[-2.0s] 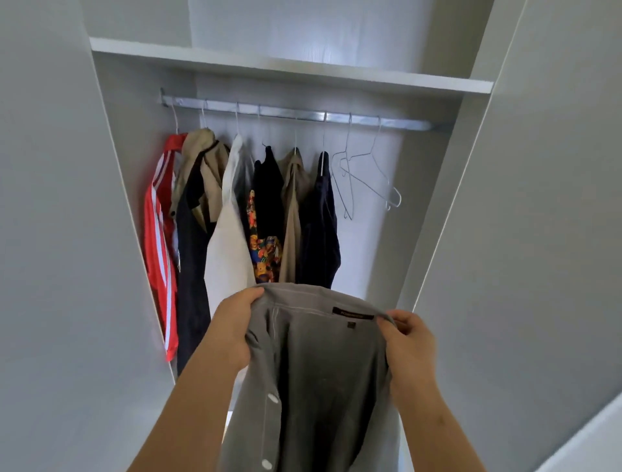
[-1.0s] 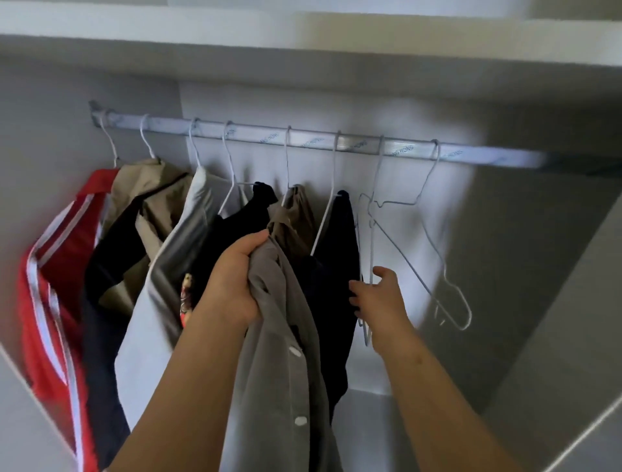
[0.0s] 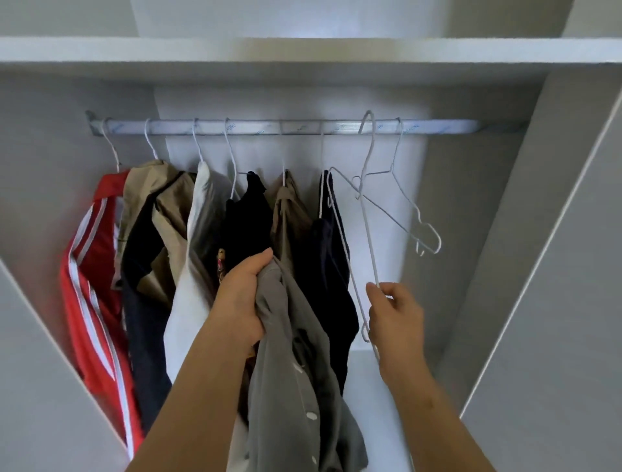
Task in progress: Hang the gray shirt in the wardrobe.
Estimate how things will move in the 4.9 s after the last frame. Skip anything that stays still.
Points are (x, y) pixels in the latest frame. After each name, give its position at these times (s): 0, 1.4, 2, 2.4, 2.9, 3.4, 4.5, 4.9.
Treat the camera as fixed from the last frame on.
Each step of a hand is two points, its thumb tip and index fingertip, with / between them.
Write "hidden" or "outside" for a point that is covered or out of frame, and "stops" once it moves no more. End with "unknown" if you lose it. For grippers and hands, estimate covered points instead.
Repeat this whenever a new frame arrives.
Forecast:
gray button-up shirt: (296, 380) hidden outside hidden hidden hidden hidden hidden
white wire hanger: (358, 229) outside outside outside outside outside outside outside
left hand: (276, 248)/(290, 264) outside outside outside unknown

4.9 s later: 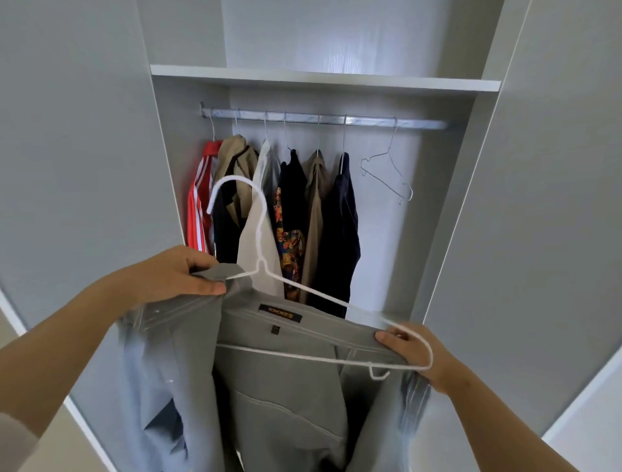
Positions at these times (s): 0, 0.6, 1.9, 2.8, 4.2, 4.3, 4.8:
gray button-up shirt: (272, 384) (292, 400) (328, 393) (333, 392) (398, 328) (394, 312) (381, 261)
white wire hanger: (264, 307) (305, 320) (346, 315) (367, 322) (404, 236) (396, 220) (377, 158)
left hand: (226, 287)/(228, 289) (265, 285)/(265, 282) (315, 292)/(311, 272) (338, 296)/(333, 297) (353, 224)/(358, 224) (352, 206)/(357, 206) (350, 171)/(351, 166)
right hand: (374, 333)/(383, 353) (373, 312)/(377, 331) (368, 308)/(376, 315) (392, 284)/(400, 326) (414, 246)/(408, 260) (406, 228)/(398, 238) (379, 180)/(377, 179)

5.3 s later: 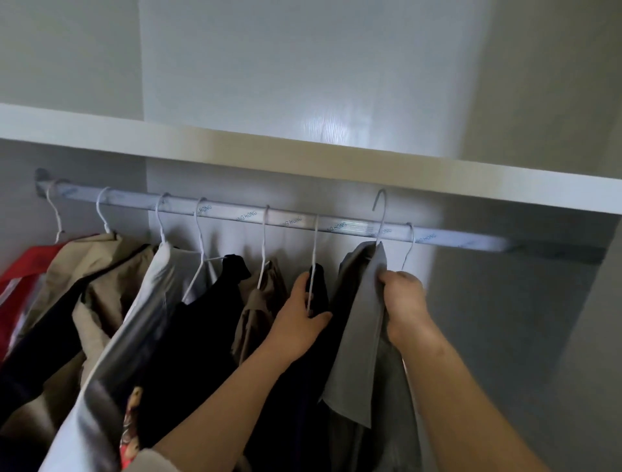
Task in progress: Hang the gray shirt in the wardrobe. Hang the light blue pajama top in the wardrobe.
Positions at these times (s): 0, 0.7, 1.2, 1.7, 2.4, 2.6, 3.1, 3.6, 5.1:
gray button-up shirt: (369, 380) (350, 399) (332, 455) (338, 463) (338, 463) (338, 463) hidden hidden hidden
white wire hanger: (377, 248) (360, 273) (355, 279) (355, 279) hidden hidden hidden hidden hidden
left hand: (330, 313)/(322, 270) (317, 342)/(314, 317) (283, 452)/(281, 419) outside unknown
right hand: (379, 276)/(377, 281) (348, 341)/(353, 319) (320, 447)/(319, 438) outside unknown

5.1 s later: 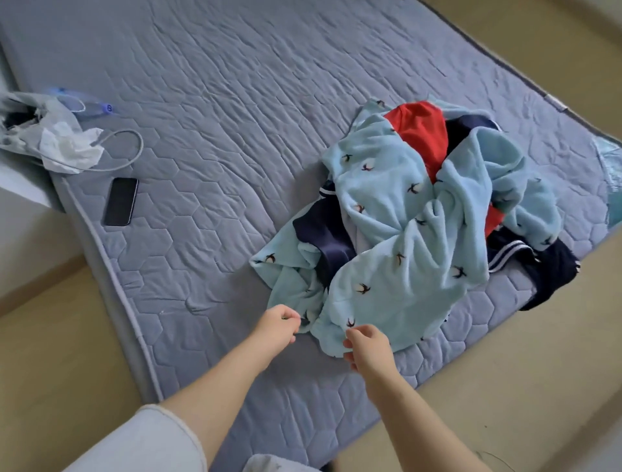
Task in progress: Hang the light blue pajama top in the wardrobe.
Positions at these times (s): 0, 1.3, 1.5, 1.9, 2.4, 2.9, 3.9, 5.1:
light blue pajama top: (296, 263) (296, 263) (296, 263) (296, 263) (286, 280) (197, 305) (167, 237) (129, 144)
light blue pajama pants: (418, 258) (412, 252) (407, 243) (399, 261) stops
left hand: (293, 318)/(301, 318) (340, 340)/(340, 324) (322, 317)/(315, 304) (274, 301)/(280, 285) (276, 322)/(276, 329) (135, 313)/(143, 306) outside unknown
right hand: (350, 335)/(344, 339) (337, 306)/(344, 302) (355, 286)/(368, 277) (335, 308)/(344, 292) (313, 333)/(319, 319) (182, 325)/(190, 284) unknown

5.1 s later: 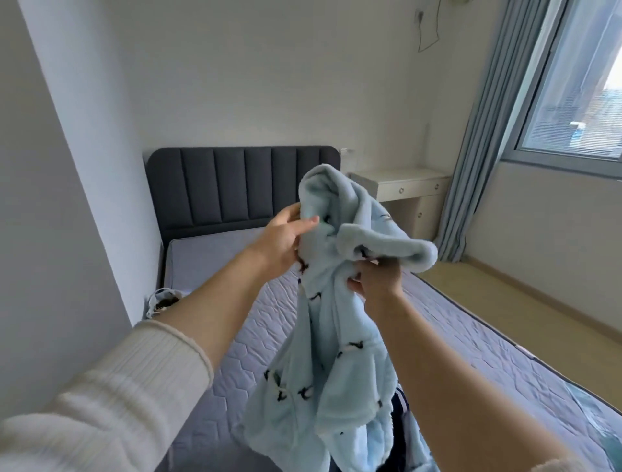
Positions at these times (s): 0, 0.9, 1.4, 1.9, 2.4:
light blue pajama top: (330, 326) (161, 343) outside outside outside
left hand: (322, 217)/(324, 209) (75, 265)/(71, 267) outside outside outside
right hand: (355, 266)/(359, 264) (233, 205)/(229, 207) outside outside outside

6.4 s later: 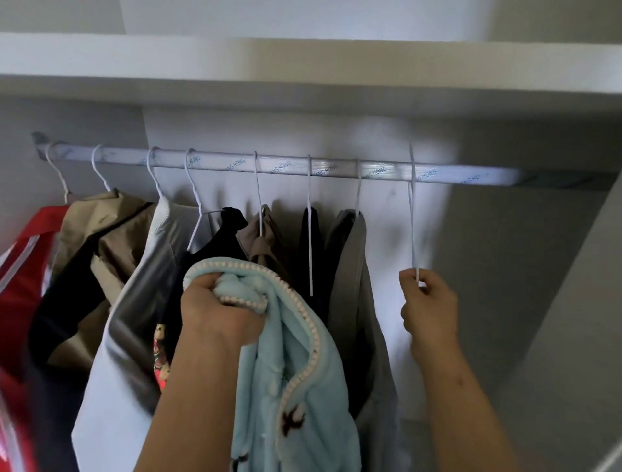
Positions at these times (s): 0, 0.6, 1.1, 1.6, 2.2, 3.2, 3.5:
white notched wire hanger: (414, 238) outside outside hidden hidden hidden hidden
right hand: (403, 273)/(398, 280) outside unknown

